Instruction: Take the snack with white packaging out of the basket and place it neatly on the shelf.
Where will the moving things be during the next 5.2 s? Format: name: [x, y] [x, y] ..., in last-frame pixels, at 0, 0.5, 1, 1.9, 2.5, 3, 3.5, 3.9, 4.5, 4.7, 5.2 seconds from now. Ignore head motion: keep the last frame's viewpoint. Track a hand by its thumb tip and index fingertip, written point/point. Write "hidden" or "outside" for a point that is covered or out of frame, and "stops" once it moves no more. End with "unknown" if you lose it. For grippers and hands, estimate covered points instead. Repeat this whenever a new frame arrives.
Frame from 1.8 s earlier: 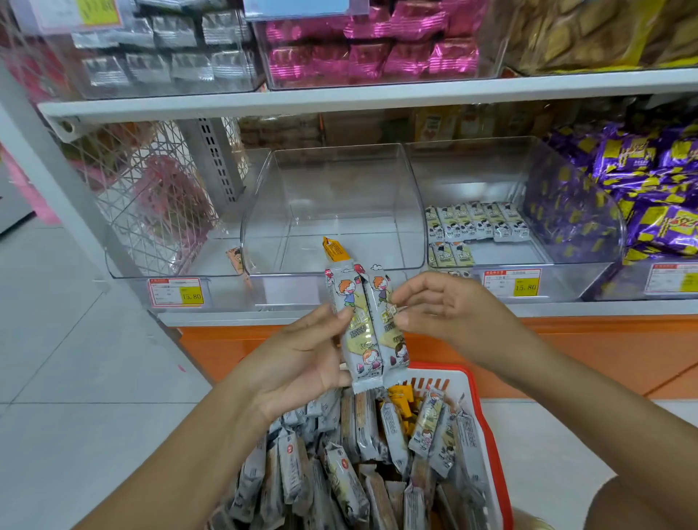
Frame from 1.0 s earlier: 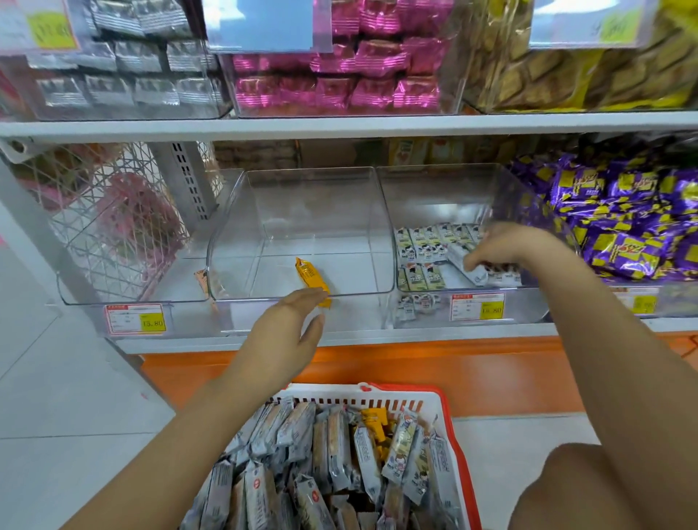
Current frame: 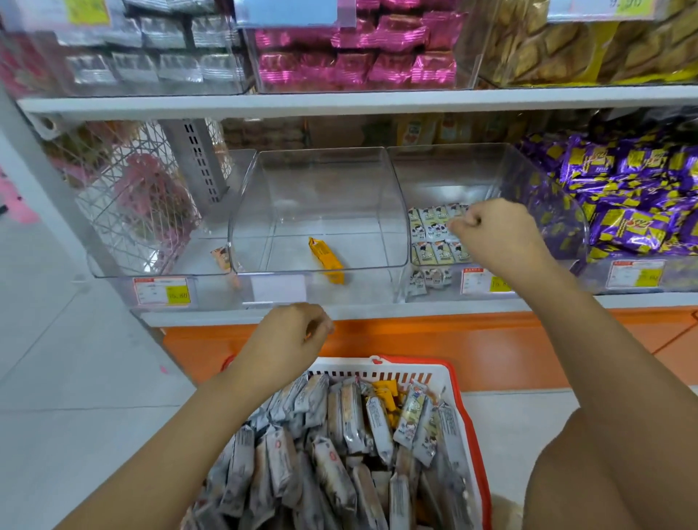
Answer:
pair of white snack packets: hidden hidden [325, 405] [345, 394] [369, 363] [404, 378] [406, 286] [510, 214] [493, 249] [496, 248] [504, 251]
left hand: [328, 317]/[332, 327] [273, 447]/[258, 450] [293, 447]/[276, 453] [341, 387]/[312, 403] [341, 357]/[349, 342] [384, 359]/[409, 350] [402, 293]/[403, 293] [346, 282]/[345, 254] [349, 289]/[346, 251] [349, 290]/[346, 251] [328, 367]/[322, 383]
right hand: [459, 220]/[481, 239] [354, 414]/[378, 422] [332, 424]/[363, 423] [339, 406]/[351, 371] [381, 355]/[370, 323] [371, 335]/[390, 314] [380, 316]/[418, 281] [483, 215]/[524, 183] [499, 245]/[502, 244] [497, 245]/[498, 248] [426, 274]/[453, 291]

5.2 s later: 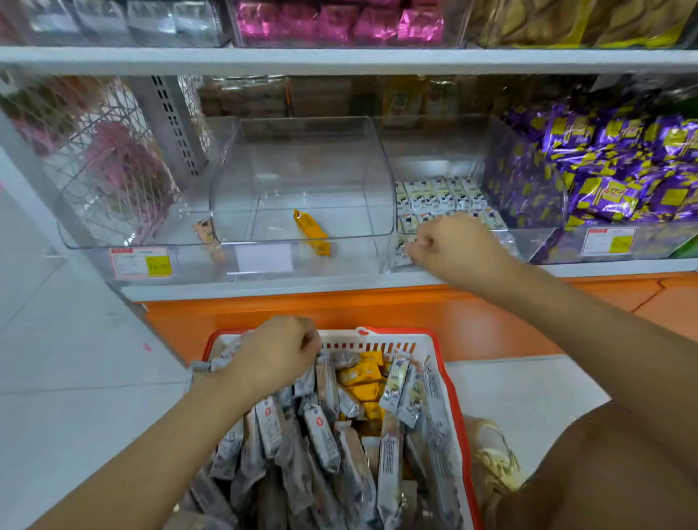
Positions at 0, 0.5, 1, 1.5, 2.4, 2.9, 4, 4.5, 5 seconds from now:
pair of white snack packets: hidden hidden [402, 384] [420, 350] [385, 348] [398, 330] [431, 165] [403, 180] [410, 185]
left hand: [315, 334]/[309, 350] [300, 425]/[291, 436] [355, 479]/[353, 424] [346, 450]/[366, 441] [360, 323]/[367, 348] [377, 345]/[379, 336] [354, 258]/[337, 225] [331, 259]/[334, 216] [334, 263]/[333, 220]
right hand: [411, 241]/[438, 256] [381, 462]/[404, 450] [391, 377]/[403, 377] [411, 346]/[416, 341] [385, 326]/[401, 329] [384, 315]/[398, 305] [436, 201]/[450, 158] [394, 186]/[405, 194] [421, 176]/[412, 177]

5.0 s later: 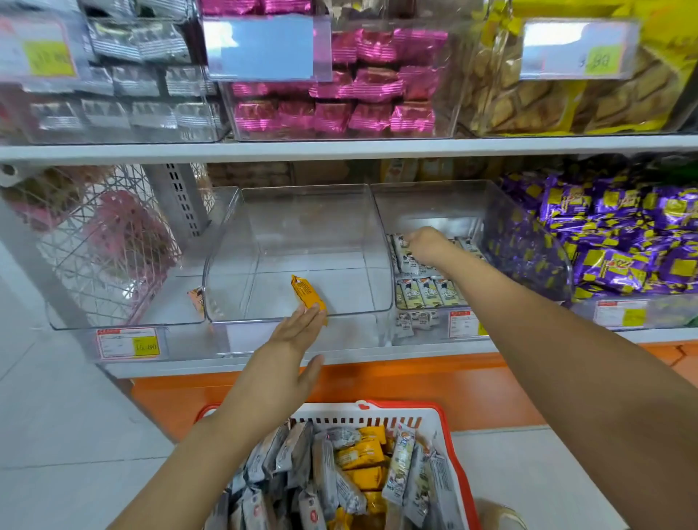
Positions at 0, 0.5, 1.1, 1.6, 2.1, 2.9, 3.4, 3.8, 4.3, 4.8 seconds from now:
pair of white snack packets: hidden hidden [291, 518] [312, 467] [328, 431] [356, 372] [409, 260] [439, 249] [423, 250] [428, 254]
left hand: [329, 347]/[328, 299] [297, 415]/[284, 440] [281, 515]/[244, 486] [292, 457]/[298, 447] [304, 413]/[328, 407] [336, 374]/[359, 368] [328, 305]/[337, 284] [311, 319]/[325, 297] [312, 321]/[328, 298] [298, 404]/[299, 410]
right hand: [418, 245]/[410, 244] [396, 282]/[423, 308] outside/[319, 506] [327, 471]/[322, 451] [341, 428]/[343, 414] [381, 372]/[381, 353] [398, 291]/[430, 252] [432, 251]/[459, 238] [421, 244]/[421, 248] [393, 317]/[395, 341]

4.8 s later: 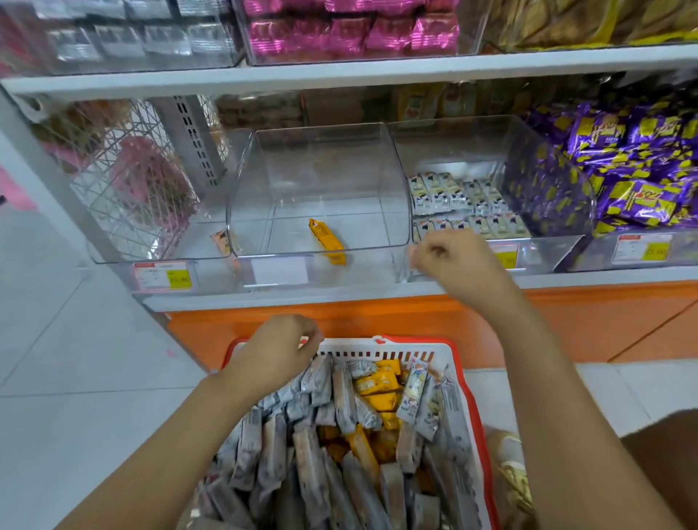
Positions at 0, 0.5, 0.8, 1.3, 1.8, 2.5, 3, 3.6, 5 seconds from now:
pair of white snack packets: hidden hidden hidden [345, 377] [350, 368] [356, 354] [353, 341] [390, 249] [467, 185]
left hand: [320, 330]/[321, 336] [294, 448]/[280, 453] [292, 442]/[276, 457] [288, 442]/[272, 455] [333, 403]/[317, 362] [355, 356]/[359, 339] [345, 328]/[353, 316] [347, 247]/[347, 237] [335, 268]/[340, 239]
right hand: [411, 247]/[412, 269] [323, 423]/[344, 392] [311, 416]/[344, 367] [330, 405]/[345, 366] [370, 357]/[371, 353] [374, 344]/[356, 331] [377, 335]/[365, 312] [381, 286]/[400, 230] [468, 169]/[470, 183]

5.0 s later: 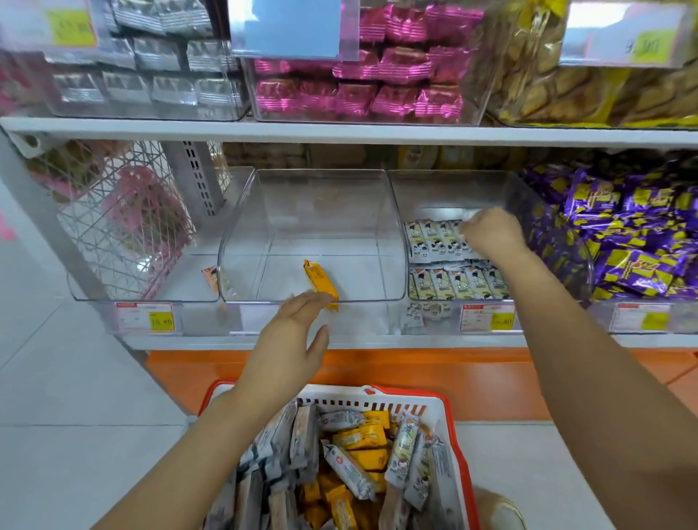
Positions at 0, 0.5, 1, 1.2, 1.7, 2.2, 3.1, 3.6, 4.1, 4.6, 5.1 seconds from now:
pair of white snack packets: hidden hidden [296, 435] [298, 442] [327, 397] [326, 382] [455, 242] [478, 224] [478, 219] [470, 223] [494, 241]
left hand: [327, 321]/[334, 290] [266, 439]/[256, 435] [268, 495]/[246, 507] [277, 462]/[264, 475] [323, 411]/[318, 416] [310, 403]/[315, 409] [319, 314]/[318, 281] [319, 310]/[333, 285] [322, 308]/[336, 290] [324, 309]/[335, 285] [322, 328]/[324, 286]
right hand: [466, 223]/[468, 235] [317, 408]/[330, 426] [292, 432]/[309, 434] [296, 428]/[313, 430] [310, 440]/[334, 381] [346, 412]/[351, 364] [443, 267]/[472, 239] [469, 216]/[497, 212] [482, 225]/[486, 233] [463, 216]/[499, 216] [417, 285]/[427, 286]

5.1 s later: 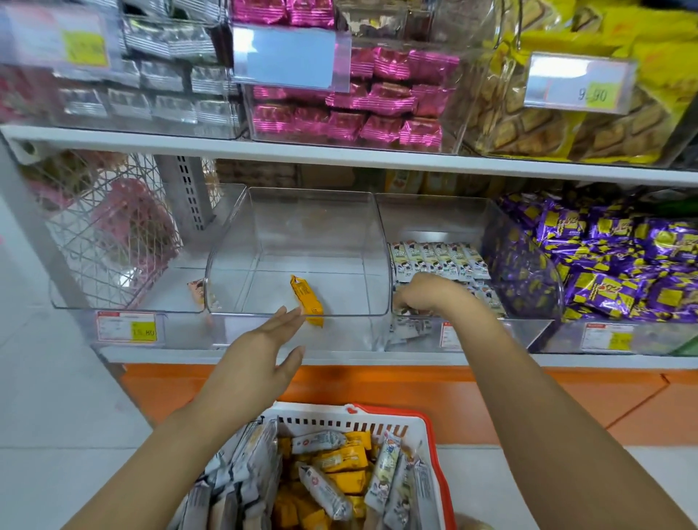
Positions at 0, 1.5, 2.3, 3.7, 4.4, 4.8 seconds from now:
pair of white snack packets: hidden [237, 452] [235, 445] [331, 386] [402, 287] [429, 295]
left hand: [306, 341]/[310, 300] [210, 488]/[200, 498] [184, 483]/[188, 490] [312, 395]/[335, 384] [327, 333]/[337, 310] [314, 329]/[323, 300]
right hand: [400, 303]/[409, 303] [236, 433]/[254, 446] [232, 445]/[262, 449] [355, 390]/[351, 372] [385, 317]/[410, 287] [437, 305]/[459, 299]

